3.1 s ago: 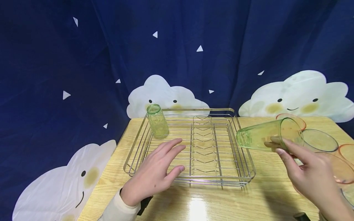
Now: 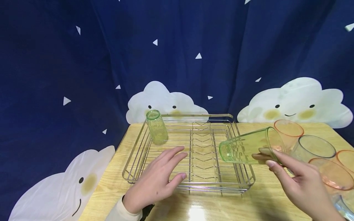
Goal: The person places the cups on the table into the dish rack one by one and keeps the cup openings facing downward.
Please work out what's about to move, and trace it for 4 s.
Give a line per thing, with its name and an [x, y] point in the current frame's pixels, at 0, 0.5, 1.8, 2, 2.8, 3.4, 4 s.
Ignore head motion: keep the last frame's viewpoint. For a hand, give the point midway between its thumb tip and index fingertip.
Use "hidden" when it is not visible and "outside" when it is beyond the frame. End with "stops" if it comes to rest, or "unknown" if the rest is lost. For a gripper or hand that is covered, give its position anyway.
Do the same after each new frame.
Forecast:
green translucent cup: [251, 147] [250, 146] [235, 154] [234, 155] [231, 153] [226, 155] [223, 156]
left hand: [188, 163] [189, 163] [191, 163] [191, 163] [192, 160] [195, 159] [196, 160]
right hand: [266, 156] [267, 156] [251, 163] [249, 163] [247, 164] [245, 163] [243, 165]

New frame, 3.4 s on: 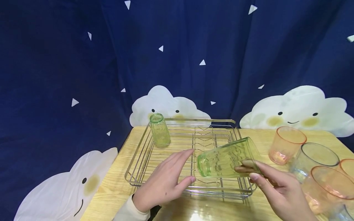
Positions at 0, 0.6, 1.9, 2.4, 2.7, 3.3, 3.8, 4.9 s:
green translucent cup: [228, 160] [225, 160] [218, 165] [215, 166] [214, 164] [214, 164] [215, 163] [208, 163]
left hand: [197, 163] [198, 164] [201, 169] [199, 169] [197, 167] [195, 165] [194, 163] [192, 161]
right hand: [247, 168] [245, 170] [239, 173] [239, 177] [238, 177] [239, 178] [237, 177] [236, 175]

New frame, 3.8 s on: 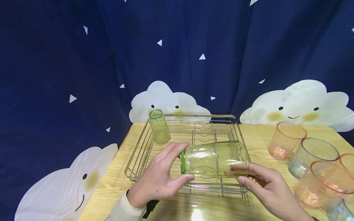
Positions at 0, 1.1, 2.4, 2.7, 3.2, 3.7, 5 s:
green translucent cup: [214, 160] [208, 160] [182, 140] [177, 136] [175, 134] [175, 134] [179, 131]
left hand: [193, 160] [191, 157] [174, 138] [172, 134] [172, 130] [175, 126] [182, 123]

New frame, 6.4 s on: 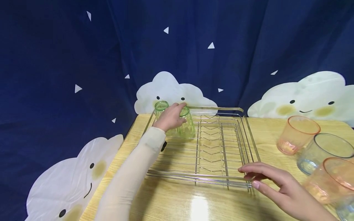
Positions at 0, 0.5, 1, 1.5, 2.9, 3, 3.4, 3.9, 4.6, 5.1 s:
left hand: [188, 111] [187, 110] [187, 109] [187, 108] [185, 106] [187, 106] [195, 112] [194, 120] [194, 135] [197, 147]

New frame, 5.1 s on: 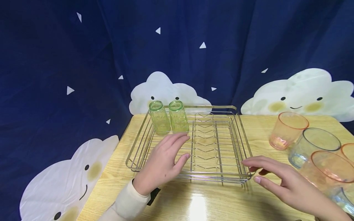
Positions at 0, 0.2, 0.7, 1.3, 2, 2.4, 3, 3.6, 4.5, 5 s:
orange translucent cup: [323, 171] [323, 171] [323, 171] [323, 171] [323, 171] [323, 171] [320, 173] [319, 173] [317, 171] [316, 170]
left hand: [191, 145] [192, 147] [190, 148] [186, 144] [187, 151] [184, 153] [185, 153] [185, 154] [187, 154] [189, 154]

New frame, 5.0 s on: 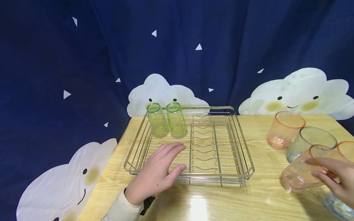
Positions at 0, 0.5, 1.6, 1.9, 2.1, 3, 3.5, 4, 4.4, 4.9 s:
orange translucent cup: [311, 168] [307, 164] [301, 152] [298, 150] [297, 148] [270, 149] [249, 150] [239, 151] [236, 152] [232, 154]
left hand: [187, 156] [186, 156] [187, 157] [188, 157] [188, 157] [189, 159] [192, 159] [191, 158] [194, 158] [200, 159]
right hand: [307, 162] [306, 159] [307, 151] [305, 150] [305, 150] [281, 154] [261, 159] [253, 158] [249, 159] [245, 163]

